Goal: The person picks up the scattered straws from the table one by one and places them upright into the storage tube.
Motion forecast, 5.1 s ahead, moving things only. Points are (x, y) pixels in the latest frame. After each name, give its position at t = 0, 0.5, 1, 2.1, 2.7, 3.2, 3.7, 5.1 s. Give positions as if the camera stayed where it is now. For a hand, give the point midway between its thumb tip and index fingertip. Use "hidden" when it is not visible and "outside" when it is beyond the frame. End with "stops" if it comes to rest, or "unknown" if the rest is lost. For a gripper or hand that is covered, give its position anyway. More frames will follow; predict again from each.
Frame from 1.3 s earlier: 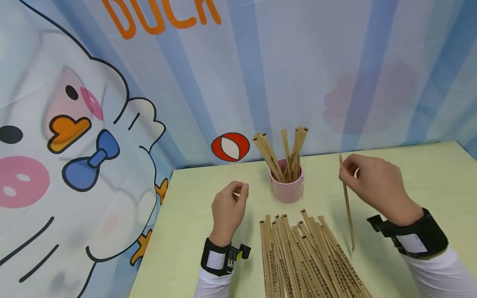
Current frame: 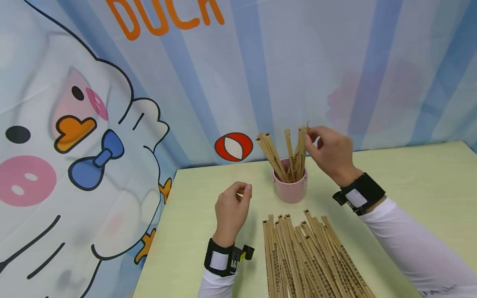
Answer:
brown paper-wrapped straw: (267, 259) (267, 259) (267, 259) (267, 259) (267, 259) (268, 260) (268, 261) (254, 205)
left hand: (249, 185) (250, 184) (250, 185) (253, 189) (259, 222) (259, 233) (259, 233) (241, 181)
right hand: (302, 137) (295, 147) (305, 152) (335, 177) (335, 178) stops

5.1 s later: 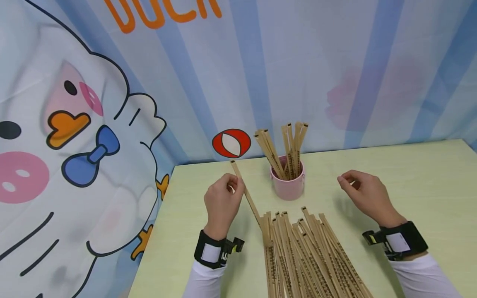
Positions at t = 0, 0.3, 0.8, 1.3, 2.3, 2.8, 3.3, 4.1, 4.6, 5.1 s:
brown paper-wrapped straw: (251, 203) (247, 161) (257, 147) (266, 159) hidden hidden hidden hidden hidden hidden
brown paper-wrapped straw: (344, 255) (344, 255) (344, 255) (344, 255) (344, 255) (344, 255) (344, 255) (345, 255) (349, 249) (351, 236)
left hand: (239, 178) (234, 147) (244, 134) (256, 150) (254, 162) (246, 175) (245, 177) (241, 178) stops
right hand: (332, 178) (331, 179) (331, 180) (330, 181) (330, 181) (329, 183) (326, 195) (325, 224) (328, 216) (331, 199)

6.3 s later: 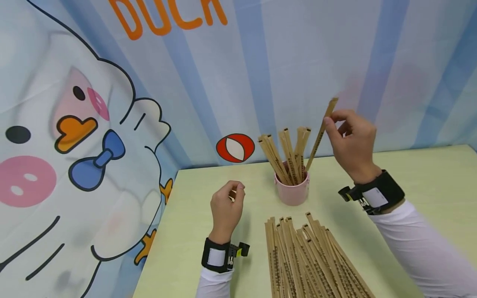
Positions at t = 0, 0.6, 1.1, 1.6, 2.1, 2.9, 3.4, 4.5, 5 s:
brown paper-wrapped straw: (319, 138) (301, 158) (299, 157) hidden hidden hidden hidden hidden hidden
brown paper-wrapped straw: hidden hidden hidden hidden hidden (272, 261) (273, 260) (273, 259) (271, 248)
left hand: (241, 183) (242, 184) (242, 184) (244, 184) (244, 185) (265, 226) (267, 234) (266, 235) (263, 222)
right hand: (320, 121) (295, 149) (296, 150) (322, 167) (330, 176) stops

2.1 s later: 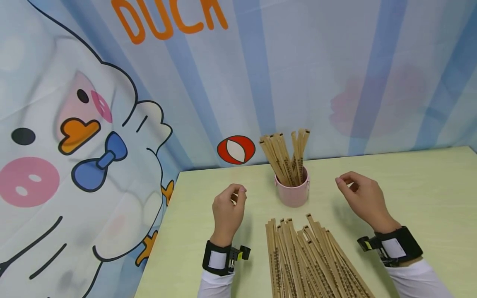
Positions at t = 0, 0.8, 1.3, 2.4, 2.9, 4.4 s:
brown paper-wrapped straw: hidden (272, 263) (273, 263) (272, 262) (271, 250) (266, 157)
left hand: (243, 187) (264, 228) (266, 236) (265, 237) (262, 224) (256, 146)

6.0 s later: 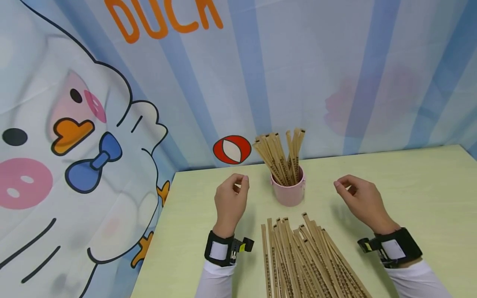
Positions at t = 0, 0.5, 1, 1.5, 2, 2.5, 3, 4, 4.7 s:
brown paper-wrapped straw: hidden hidden (346, 266) (346, 265) (345, 265) (345, 264) (347, 262) (336, 167) (299, 151)
right hand: (328, 182) (326, 186) (324, 216) (326, 235) (326, 234) (325, 234) (324, 230) (331, 147) (296, 135)

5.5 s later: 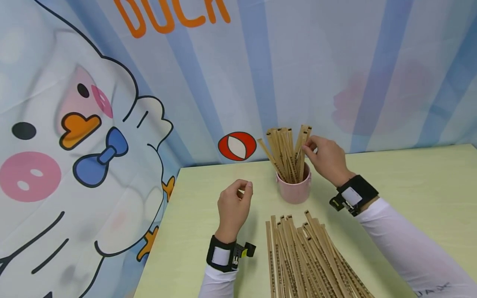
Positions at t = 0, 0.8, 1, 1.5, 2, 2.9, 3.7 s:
brown paper-wrapped straw: (270, 259) (270, 259) (270, 259) (270, 259) (270, 259) (269, 259) (265, 247)
left hand: (250, 183) (250, 183) (250, 183) (252, 185) (262, 217) (261, 230) (253, 212)
right hand: (299, 149) (325, 168) (331, 171) (333, 174) stops

